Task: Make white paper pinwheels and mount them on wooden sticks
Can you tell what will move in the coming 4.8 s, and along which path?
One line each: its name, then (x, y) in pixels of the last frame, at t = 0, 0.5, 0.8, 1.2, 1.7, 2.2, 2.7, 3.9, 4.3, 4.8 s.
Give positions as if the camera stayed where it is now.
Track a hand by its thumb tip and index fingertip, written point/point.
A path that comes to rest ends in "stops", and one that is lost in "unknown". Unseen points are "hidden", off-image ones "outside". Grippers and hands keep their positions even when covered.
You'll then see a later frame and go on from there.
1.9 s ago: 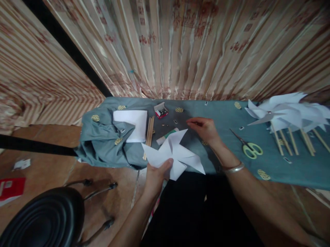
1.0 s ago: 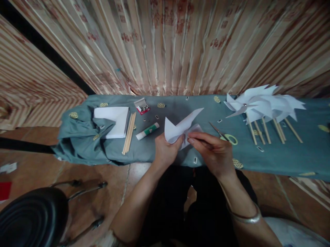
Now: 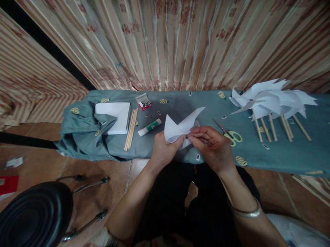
left hand: (185, 136)/(182, 135) (184, 139)/(182, 136) (186, 141)/(183, 136) (185, 141)/(181, 132) (185, 140)/(180, 131) (184, 143)/(181, 133) (184, 142)/(181, 138) (186, 139)/(181, 136) stops
right hand: (188, 138)/(190, 134) (186, 140)/(187, 136) (186, 140)/(187, 137) (186, 141)/(189, 137) (185, 141)/(198, 119) (186, 142)/(197, 119) (187, 140)/(196, 119) (188, 139)/(196, 121) (187, 138)/(194, 122) (186, 138)/(193, 124)

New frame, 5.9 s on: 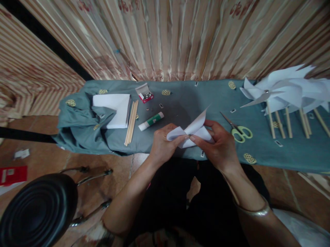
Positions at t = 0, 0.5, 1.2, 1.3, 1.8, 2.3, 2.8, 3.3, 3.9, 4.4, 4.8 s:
left hand: (190, 134)/(182, 139) (190, 134)/(184, 139) (187, 134)/(182, 135) (188, 134)/(183, 133) stops

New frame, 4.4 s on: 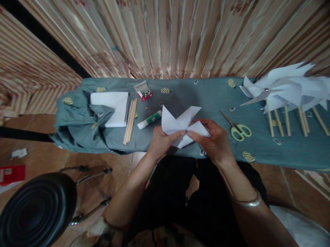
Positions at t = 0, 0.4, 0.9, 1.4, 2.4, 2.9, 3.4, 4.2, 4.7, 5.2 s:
white paper pinwheel: (185, 130) (185, 131) (185, 131) (183, 135) (173, 133) (177, 128) (184, 124) stops
small metal thumbtack: (186, 131) (185, 132) (186, 132) (185, 138) (174, 135) (178, 129) (185, 124) stops
left hand: (187, 133)/(183, 129) (186, 134)/(183, 130) (186, 134)/(181, 127) (186, 139)/(182, 132) (176, 135)/(172, 127) (163, 140)/(162, 131) (132, 126)/(134, 124) (133, 128)/(133, 128) stops
right hand: (186, 132)/(193, 124) (187, 133)/(192, 125) (188, 132)/(193, 123) (186, 142)/(185, 139) (174, 135)/(175, 136) (179, 129)/(179, 128) (185, 125)/(187, 124) stops

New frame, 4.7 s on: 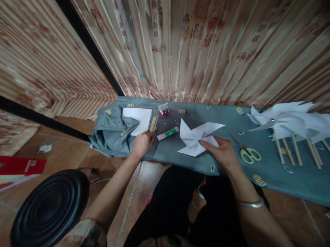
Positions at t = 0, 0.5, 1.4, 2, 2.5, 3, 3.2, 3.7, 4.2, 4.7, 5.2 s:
white paper pinwheel: (198, 140) (198, 140) (204, 141) (209, 150) (209, 146) (214, 146) (214, 143) (211, 140) (207, 140) stops
wooden stick: hidden (154, 130) (178, 130) (197, 138) (196, 141) (194, 146) (193, 149) stops
small metal thumbtack: (199, 141) (199, 141) (205, 143) (211, 151) (211, 147) (216, 147) (215, 145) (210, 141) (207, 142) stops
left hand: (153, 138)/(152, 139) (152, 138)/(151, 139) (173, 148)/(170, 148) (183, 146)/(185, 143) (185, 147)/(186, 145) (186, 137)/(187, 135) (192, 126)/(195, 128) (211, 143)/(206, 141) (207, 143)/(203, 138) stops
right hand: (200, 142)/(200, 141) (200, 142)/(200, 141) (207, 144)/(206, 144) (214, 154)/(211, 153) (217, 149)/(209, 147) (219, 149)/(215, 149) (219, 147)/(216, 149) (212, 143)/(210, 144) (209, 144)/(207, 143) stops

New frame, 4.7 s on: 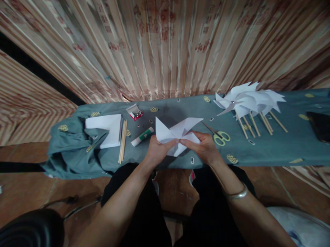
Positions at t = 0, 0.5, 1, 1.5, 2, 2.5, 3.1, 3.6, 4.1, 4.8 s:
white paper pinwheel: (178, 138) (179, 138) (184, 145) (177, 160) (189, 143) (181, 153) (185, 153) (200, 148) (199, 147) (196, 145)
wooden stick: (165, 150) (165, 150) (165, 150) (177, 134) (189, 129) (183, 132) (183, 135) (185, 138) stops
left hand: (179, 141)/(176, 136) (180, 142)/(176, 137) (165, 140)/(168, 135) (168, 140)/(172, 140) (176, 144)/(179, 142) (176, 140)/(179, 144) (176, 144)/(179, 145) (177, 146)/(180, 143) (176, 146)/(180, 144) (176, 147)/(177, 145)
right hand: (180, 141)/(180, 141) (181, 142)/(180, 142) (190, 151)/(187, 152) (187, 162)/(181, 162) (202, 150)/(196, 146) (190, 156)/(185, 155) (194, 155)/(189, 151) (213, 150)/(206, 145) (211, 149)/(204, 143) (208, 146)/(201, 143)

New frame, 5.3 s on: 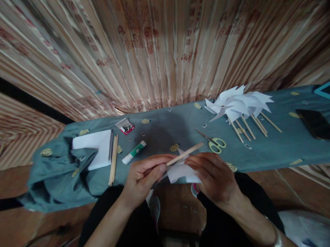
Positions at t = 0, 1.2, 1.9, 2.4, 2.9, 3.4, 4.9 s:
white paper pinwheel: (180, 170) (186, 180) (180, 172) (185, 170) stops
wooden stick: (178, 158) (196, 186) (164, 155) (171, 159) (173, 159) (172, 158) (175, 157)
left hand: (169, 164)/(174, 160) (182, 187)/(187, 184) (160, 160)/(165, 156) (166, 163)/(172, 163) (166, 163)/(173, 162) (167, 164)/(171, 162) (170, 167)/(166, 180)
right hand: (193, 169)/(183, 167) (185, 175)/(181, 170) (194, 175)/(184, 166) (197, 176)/(186, 161) (198, 169)/(188, 160) (198, 172)/(188, 161) (199, 168)/(189, 160)

